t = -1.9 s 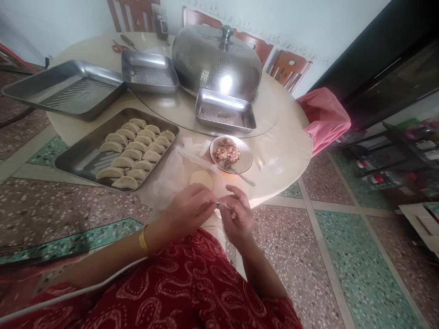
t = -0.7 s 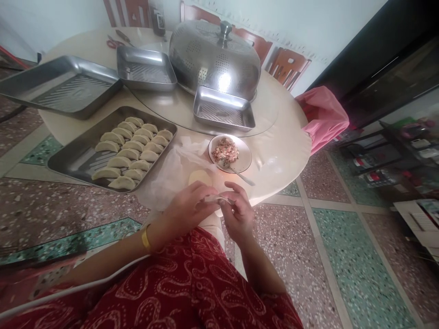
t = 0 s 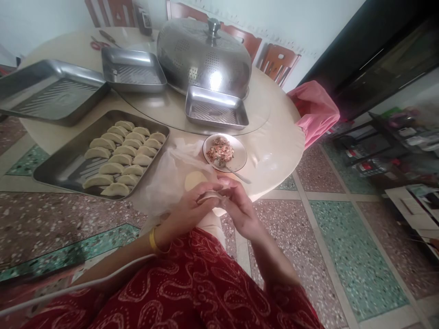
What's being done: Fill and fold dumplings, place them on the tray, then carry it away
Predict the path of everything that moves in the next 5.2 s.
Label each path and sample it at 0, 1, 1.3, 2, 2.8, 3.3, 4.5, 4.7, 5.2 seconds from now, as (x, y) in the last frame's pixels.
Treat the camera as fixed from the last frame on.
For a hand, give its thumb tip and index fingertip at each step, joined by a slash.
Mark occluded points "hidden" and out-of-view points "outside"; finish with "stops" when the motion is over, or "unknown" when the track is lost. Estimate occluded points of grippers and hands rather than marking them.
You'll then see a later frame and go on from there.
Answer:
folded dumpling: (211, 196) (217, 196) (219, 194) (223, 192) (224, 195) (227, 200) (232, 200) stops
left hand: (217, 198)/(221, 188) (224, 199)/(221, 197) (224, 197)/(219, 194) (221, 192)/(222, 191) (224, 196)/(225, 194) (230, 203)/(232, 203) (233, 199)/(233, 199) (233, 198)/(232, 197) (234, 200)/(235, 200)

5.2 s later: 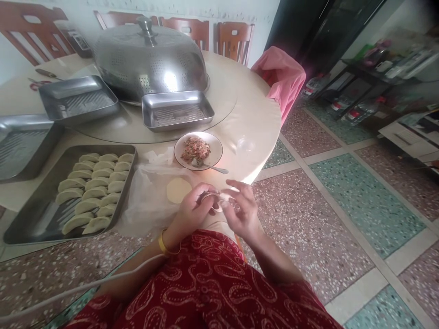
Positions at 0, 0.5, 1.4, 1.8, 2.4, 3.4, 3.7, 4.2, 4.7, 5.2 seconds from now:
folded dumpling: (213, 196) (231, 211) (232, 212) (232, 212) (234, 217) (233, 217) (235, 214) stops
left hand: (214, 196)/(216, 196) (230, 212)/(236, 211) (237, 219)/(237, 222) (231, 210)/(231, 210) (235, 215)/(232, 217) (230, 213)/(230, 215) (230, 214)/(230, 205) (226, 212)/(227, 210) (225, 213)/(221, 214) (223, 215)/(217, 217)
right hand: (228, 197)/(221, 191) (237, 180)/(210, 179) (245, 183)/(215, 186) (238, 185)/(223, 182) (238, 186)/(221, 183) (244, 187)/(226, 183) (251, 190)/(232, 182) (253, 192)/(236, 181) stops

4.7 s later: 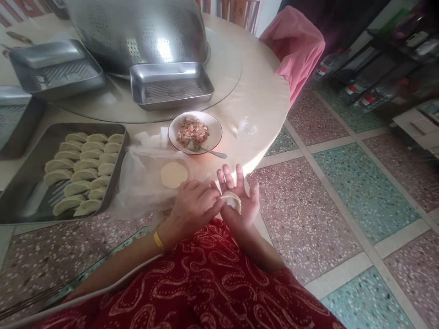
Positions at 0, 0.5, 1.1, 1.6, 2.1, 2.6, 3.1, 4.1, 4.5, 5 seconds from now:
folded dumpling: (231, 200) (228, 199) (224, 201) (223, 204) (226, 209) (224, 208) (224, 205) (220, 204) stops
left hand: (221, 199)/(216, 200) (219, 202)/(212, 203) (222, 204)/(222, 194) (223, 208)/(224, 195) (228, 209)/(230, 203) (227, 214)/(229, 202) (216, 205)/(218, 200) (212, 206)/(212, 198) (216, 208)/(216, 195) (220, 209)/(219, 196)
right hand: (256, 179)/(237, 166) (253, 177)/(235, 164) (244, 176)/(224, 166) (242, 176)/(220, 167) unknown

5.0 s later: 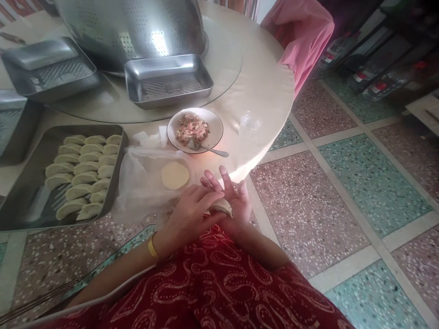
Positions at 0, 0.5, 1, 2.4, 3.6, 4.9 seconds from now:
folded dumpling: (222, 207) (222, 206) (218, 202) (64, 193) (49, 196) (49, 196)
left hand: (222, 210)/(222, 196) (220, 209)/(221, 196) (208, 208)/(207, 204) (59, 197)/(69, 190) outside (182, 183)/(180, 187)
right hand: (243, 178)/(221, 168) (243, 177)/(222, 169) (240, 175)/(219, 165) (213, 170)/(196, 157) (233, 178)/(219, 173) (211, 195)/(204, 191)

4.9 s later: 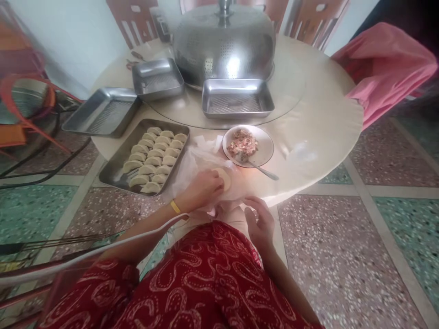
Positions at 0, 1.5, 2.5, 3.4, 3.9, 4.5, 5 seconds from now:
round dumpling wrapper: (222, 179) (216, 177) (227, 181) (234, 183) (231, 191) (222, 189) (222, 187)
metal spoon: (259, 168) (259, 168) (259, 168) (259, 168) (262, 168) (257, 155) (251, 161)
left hand: (222, 187)/(218, 190) (210, 168)/(211, 172) (207, 160)/(253, 156) (224, 164)/(248, 165) (229, 175)/(243, 179) (219, 175)/(233, 174) (214, 169)/(231, 168)
right hand: (247, 209)/(243, 203) (222, 167)/(219, 168) (235, 208)/(227, 207) (246, 198)/(242, 200) (275, 185)/(283, 168) (265, 166)/(259, 161) (260, 174)/(252, 168)

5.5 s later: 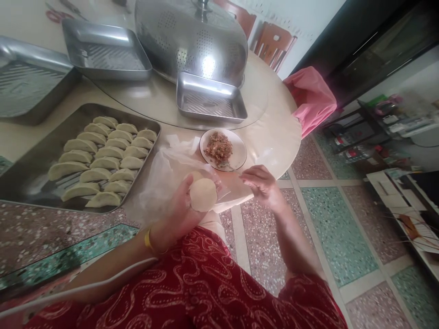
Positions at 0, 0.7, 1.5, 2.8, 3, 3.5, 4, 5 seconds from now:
round dumpling wrapper: (203, 195) (204, 196) (206, 199) (205, 198) (204, 198) (205, 197) (209, 193) (211, 188)
metal spoon: (234, 170) (235, 165) (233, 169) (240, 159) (234, 162) (238, 162) (234, 163) (233, 181)
left hand: (194, 176)/(213, 174) (196, 178)/(215, 178) (199, 180)/(220, 184) (199, 180)/(220, 183) (198, 179)/(218, 181) (200, 179)/(220, 184) (203, 176)/(221, 179) (201, 168)/(222, 170)
right hand: (244, 181)/(234, 178) (242, 170)/(233, 171) (243, 172)/(229, 177) (254, 155)/(247, 158) (248, 165)/(242, 165) (253, 168)/(248, 166) (253, 154)/(249, 159) (263, 190)/(256, 188)

